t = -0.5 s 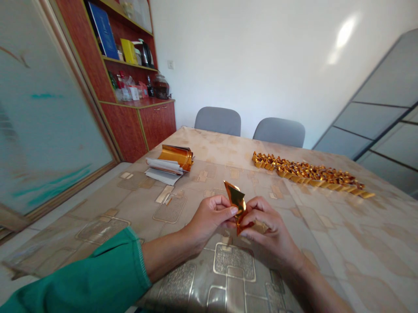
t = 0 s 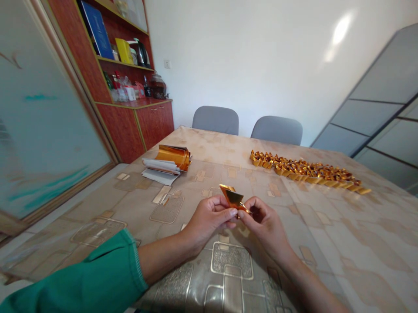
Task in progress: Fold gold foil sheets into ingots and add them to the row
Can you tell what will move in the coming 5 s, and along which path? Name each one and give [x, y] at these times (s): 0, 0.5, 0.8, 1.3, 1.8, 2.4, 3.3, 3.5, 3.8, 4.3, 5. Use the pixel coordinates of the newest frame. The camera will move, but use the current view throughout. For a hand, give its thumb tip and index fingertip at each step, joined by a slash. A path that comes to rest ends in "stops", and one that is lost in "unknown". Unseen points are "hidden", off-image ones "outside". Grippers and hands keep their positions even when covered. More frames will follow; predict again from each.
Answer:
gold foil ingot: [234, 200] [236, 204] [231, 202] [231, 204] [230, 202] [230, 201] [229, 201] [230, 202] [231, 203] [230, 205] [238, 217]
left hand: [242, 211]/[236, 209] [243, 213]/[239, 212] [241, 211]/[237, 206] [242, 214]/[241, 216] [239, 210]/[238, 208] [238, 210]/[237, 204] [237, 209]/[236, 203] [237, 214]/[237, 206] [238, 213]/[238, 208] [237, 211]/[233, 201] [240, 220]/[234, 215]

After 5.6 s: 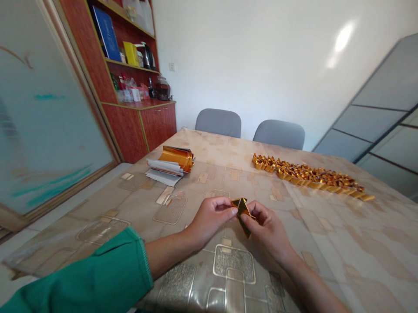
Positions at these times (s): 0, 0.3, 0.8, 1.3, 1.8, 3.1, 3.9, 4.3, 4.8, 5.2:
gold foil ingot: [243, 213] [237, 215] [235, 214] [239, 221] [239, 213] [241, 210] [239, 214] [236, 210] stops
left hand: [241, 210]/[239, 213] [232, 207]/[229, 207] [233, 208]/[229, 209] [233, 214]/[234, 214] [239, 213]/[233, 214] [245, 215]/[238, 217] [243, 219]/[237, 220] [240, 213]/[236, 213] [240, 211]/[234, 209] [240, 213]/[234, 207]
right hand: [241, 213]/[245, 221] [246, 216]/[243, 197] [245, 228]/[235, 225] [248, 227]/[239, 224] [242, 224]/[244, 228] [240, 216]/[250, 217] [238, 217]/[245, 223] [242, 212]/[245, 223] [238, 217]/[238, 225] [240, 215]/[239, 226]

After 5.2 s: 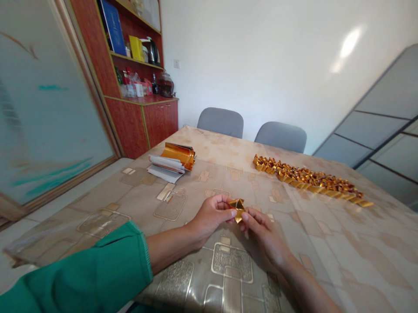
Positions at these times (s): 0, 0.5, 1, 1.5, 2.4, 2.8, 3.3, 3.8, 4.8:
gold foil ingot: [238, 210] [239, 209] [240, 220] [242, 231] [238, 207] [239, 204] [245, 212] [247, 212] [251, 228]
left hand: [241, 213]/[235, 207] [241, 213]/[232, 207] [242, 221]/[236, 218] [242, 229]/[234, 220] [239, 210]/[230, 205] [237, 205]/[230, 205] [240, 213]/[238, 213] [241, 212]/[239, 212] [249, 222]/[245, 224]
right hand: [240, 215]/[239, 226] [237, 218]/[234, 222] [241, 215]/[243, 221] [239, 216]/[243, 226] [242, 214]/[244, 222] [240, 215]/[239, 217] [237, 220]/[238, 223] [236, 221]/[236, 220] [258, 220]/[250, 221]

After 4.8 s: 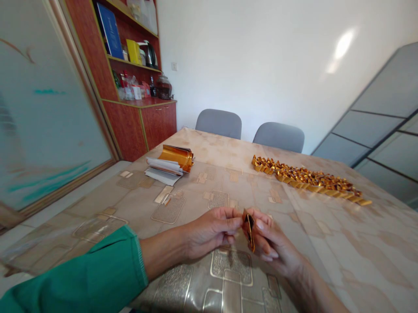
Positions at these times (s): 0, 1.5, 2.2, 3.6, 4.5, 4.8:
gold foil ingot: [249, 230] [242, 228] [240, 230] [247, 217] [243, 220] [244, 223]
left hand: [247, 224]/[244, 226] [248, 224]/[236, 219] [246, 224]/[235, 220] [237, 211]/[241, 201] [242, 215]/[242, 211] [242, 217]/[242, 213]
right hand: [256, 222]/[248, 223] [249, 219]/[246, 227] [248, 220]/[246, 227] [262, 212]/[246, 222] [252, 224]/[247, 225] [251, 220]/[245, 228]

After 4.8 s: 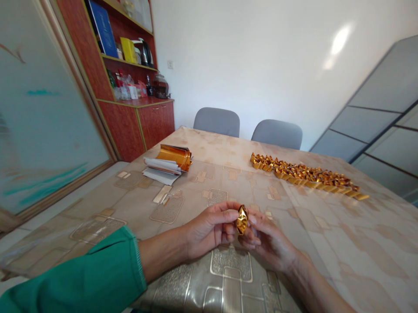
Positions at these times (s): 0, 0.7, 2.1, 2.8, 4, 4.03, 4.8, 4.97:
gold foil ingot: [242, 220] [241, 220] [240, 218] [241, 222] [241, 220] [241, 219] [248, 198] [267, 189]
left hand: [241, 215]/[241, 211] [242, 214]/[241, 213] [238, 214]/[239, 208] [239, 217]/[239, 212] [240, 216]/[239, 208] [240, 215]/[238, 207] [235, 216]/[230, 204] [233, 217]/[231, 206]
right hand: [250, 217]/[244, 225] [247, 218]/[239, 222] [241, 223]/[236, 219] [238, 217]/[235, 222] [239, 230]/[235, 217] [239, 226]/[235, 216] [250, 203]/[249, 204] [268, 192]/[267, 192]

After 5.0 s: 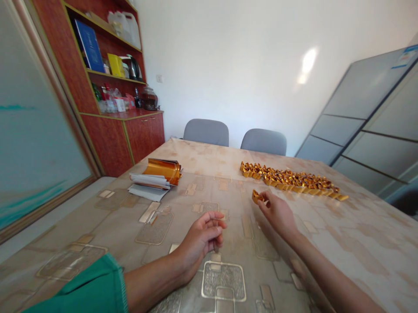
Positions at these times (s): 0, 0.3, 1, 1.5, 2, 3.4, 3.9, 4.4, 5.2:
gold foil ingot: [257, 197] [265, 183] [263, 178] hidden hidden hidden hidden hidden hidden
gold foil sheet with white back: hidden hidden hidden hidden [153, 183] [233, 226] [223, 226] [232, 258] [233, 240]
left hand: [224, 231]/[222, 219] [223, 229]/[222, 218] [219, 221]/[219, 214] unknown
right hand: [258, 200]/[258, 201] [265, 186]/[265, 188] [262, 179]/[264, 180] [254, 201]/[247, 206] [249, 204]/[232, 212] [246, 215]/[242, 207] [242, 228]/[244, 234] [253, 273]/[244, 276] [243, 236]/[249, 246]

